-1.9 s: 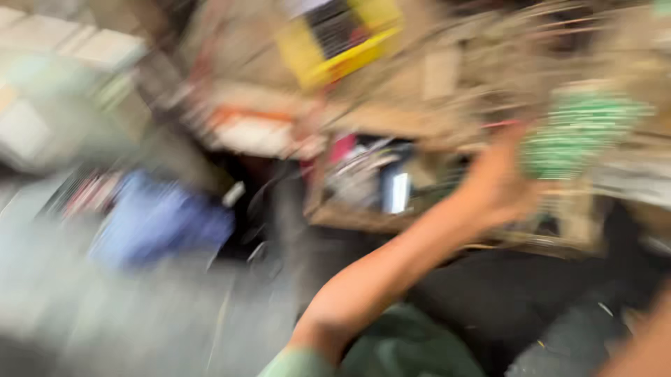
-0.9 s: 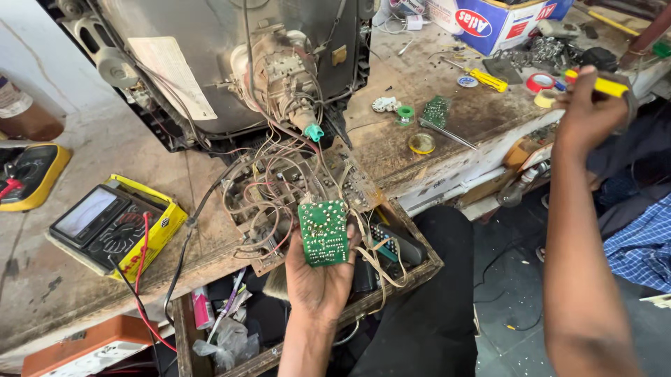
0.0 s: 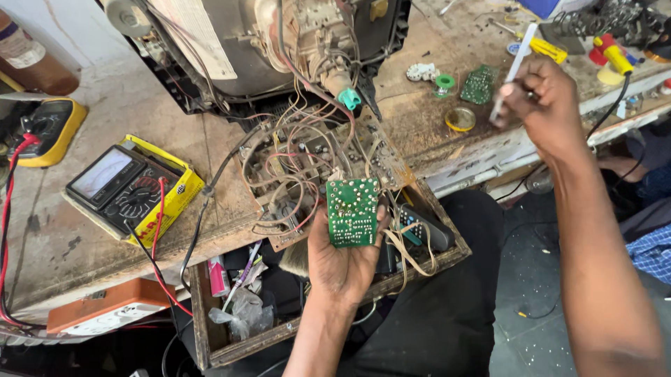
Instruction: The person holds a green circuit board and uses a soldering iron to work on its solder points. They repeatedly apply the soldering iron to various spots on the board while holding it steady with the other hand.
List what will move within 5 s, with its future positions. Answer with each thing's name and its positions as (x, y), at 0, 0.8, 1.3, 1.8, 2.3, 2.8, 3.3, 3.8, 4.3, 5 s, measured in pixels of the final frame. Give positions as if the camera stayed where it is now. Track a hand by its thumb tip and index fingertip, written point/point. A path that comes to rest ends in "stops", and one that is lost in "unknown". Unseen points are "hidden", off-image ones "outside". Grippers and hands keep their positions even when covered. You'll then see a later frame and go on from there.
green circuit board with attached wires: (352, 213) (357, 214) (363, 217) (373, 216) stops
metal tweezers: (514, 72) (491, 87) (472, 153) (439, 262) (425, 264) (411, 282) (412, 288) (403, 295) (406, 298) (432, 291)
left hand: (323, 205)/(350, 195) (328, 206)/(355, 194) (325, 213)/(365, 195) (347, 209)/(376, 198) (347, 211)/(377, 205) (347, 211)/(380, 205) (344, 212)/(381, 208) (342, 211)/(380, 203) (347, 212)/(383, 206) (343, 211)/(378, 203)
right hand: (504, 89)/(511, 90) (470, 103)/(480, 98) (523, 173)/(531, 165) (421, 259)/(421, 247) (404, 260)/(407, 242) (392, 271)/(393, 267) (395, 272)/(397, 262) (389, 276)/(390, 268) (389, 279)/(384, 277) (408, 274)/(414, 254)

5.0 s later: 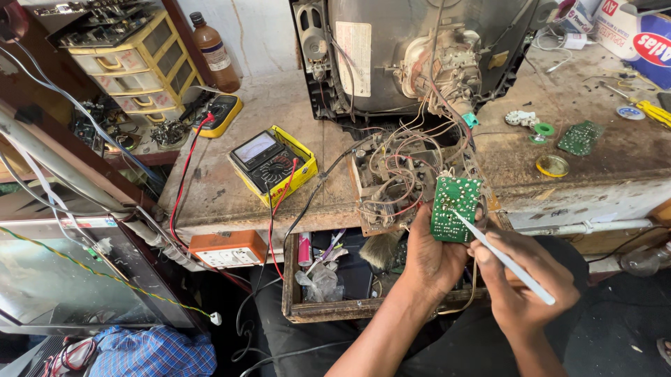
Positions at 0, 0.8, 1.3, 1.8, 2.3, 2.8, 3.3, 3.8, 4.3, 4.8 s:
yellow and red soldering iron: hidden hidden hidden hidden outside outside outside (627, 168) (624, 170) (654, 188)
metal tweezers: (504, 258) (498, 253) (484, 259) (485, 255) (580, 211) (506, 169) stops
left hand: (429, 200)/(461, 199) (433, 201)/(463, 200) (433, 199)/(461, 197) (432, 200)/(464, 200) (421, 196)/(448, 191) (423, 198)/(445, 192) (426, 198)/(447, 192) (425, 195)/(447, 189) (427, 197)/(448, 189) (432, 201)/(456, 194)
right hand: (483, 248)/(492, 232) (479, 241)/(487, 226) (475, 247)/(468, 237) (469, 244)/(473, 235) (558, 189)/(557, 181) (625, 144)/(635, 138) outside outside/(652, 195) outside/(652, 197) outside/(647, 191)

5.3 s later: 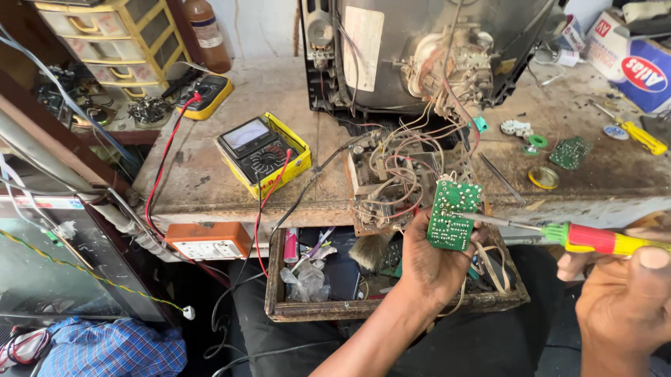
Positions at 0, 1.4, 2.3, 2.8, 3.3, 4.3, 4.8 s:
yellow and red soldering iron: (587, 240) (550, 272) (543, 293) stops
right hand: (648, 260)/(607, 249) (600, 304)/(601, 284) (585, 310)/(574, 297) (578, 316)/(572, 305) (583, 332)/(591, 312) (589, 340)/(596, 309) (589, 336)/(599, 311)

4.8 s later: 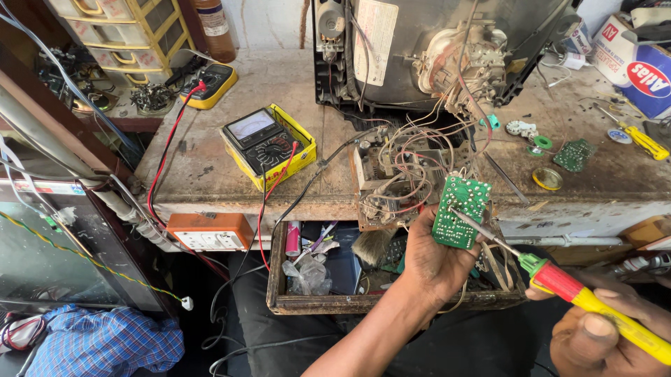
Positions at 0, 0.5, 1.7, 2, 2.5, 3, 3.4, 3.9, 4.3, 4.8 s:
yellow and red soldering iron: (557, 282) (557, 283) (557, 280) (562, 281) (562, 277) (563, 274) stops
right hand: (595, 325)/(603, 301) (600, 326)/(588, 306) (598, 320)/(607, 295) (610, 308)/(619, 286) (609, 308)/(619, 284) (607, 315)/(608, 290) (611, 311)/(612, 283) (616, 309)/(614, 285) (614, 314)/(609, 288) (611, 308)/(606, 283)

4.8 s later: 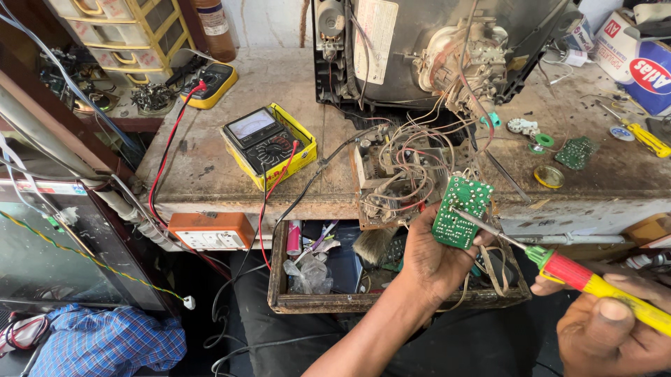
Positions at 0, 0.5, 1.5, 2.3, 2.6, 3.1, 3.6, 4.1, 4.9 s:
green circuit board with attached wires: (461, 213) (461, 211) (464, 212) (469, 216) (469, 216) (477, 216) (502, 223) stops
yellow and red soldering iron: (566, 270) (566, 269) (627, 291) (645, 296) (641, 301) (646, 296) (566, 212) (561, 216) (560, 213)
left hand: (443, 200)/(462, 200) (442, 201)/(464, 199) (448, 201)/(470, 199) (452, 201)/(477, 199) (452, 202)/(478, 200) (457, 202)/(477, 199) (477, 207)/(491, 212) (476, 220)/(487, 216) (474, 221)/(487, 206)
right hand: (614, 307)/(609, 282) (614, 309)/(611, 285) (632, 299)/(618, 290) (615, 299)/(628, 285) (611, 300)/(635, 285) (598, 297)/(639, 278) (488, 251)/(546, 214) (478, 245)/(541, 215) (482, 239)/(541, 210)

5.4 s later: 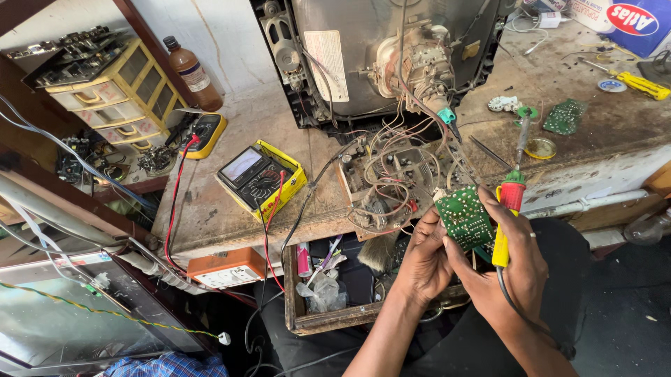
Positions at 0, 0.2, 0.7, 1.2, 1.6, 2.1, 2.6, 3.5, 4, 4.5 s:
green circuit board with attached wires: (465, 218) (466, 218) (470, 218) (442, 220) stops
yellow and red soldering iron: (511, 197) (514, 195) (515, 197) (538, 266) (521, 290) (520, 290) (507, 295) stops
left hand: (446, 222)/(454, 202) (446, 224)/(456, 209) (448, 225)/(448, 220) (413, 222)/(434, 206) (417, 214)/(433, 203) (413, 215)/(433, 204) (416, 214)/(430, 201) (414, 215)/(428, 199) (407, 221)/(427, 200) (413, 214)/(427, 202)
right hand: (446, 239)/(490, 201) (449, 243)/(497, 202) (453, 244)/(500, 204) (548, 296)/(576, 259) (538, 311)/(538, 280) (537, 312)/(536, 278) (518, 318)/(517, 289) stops

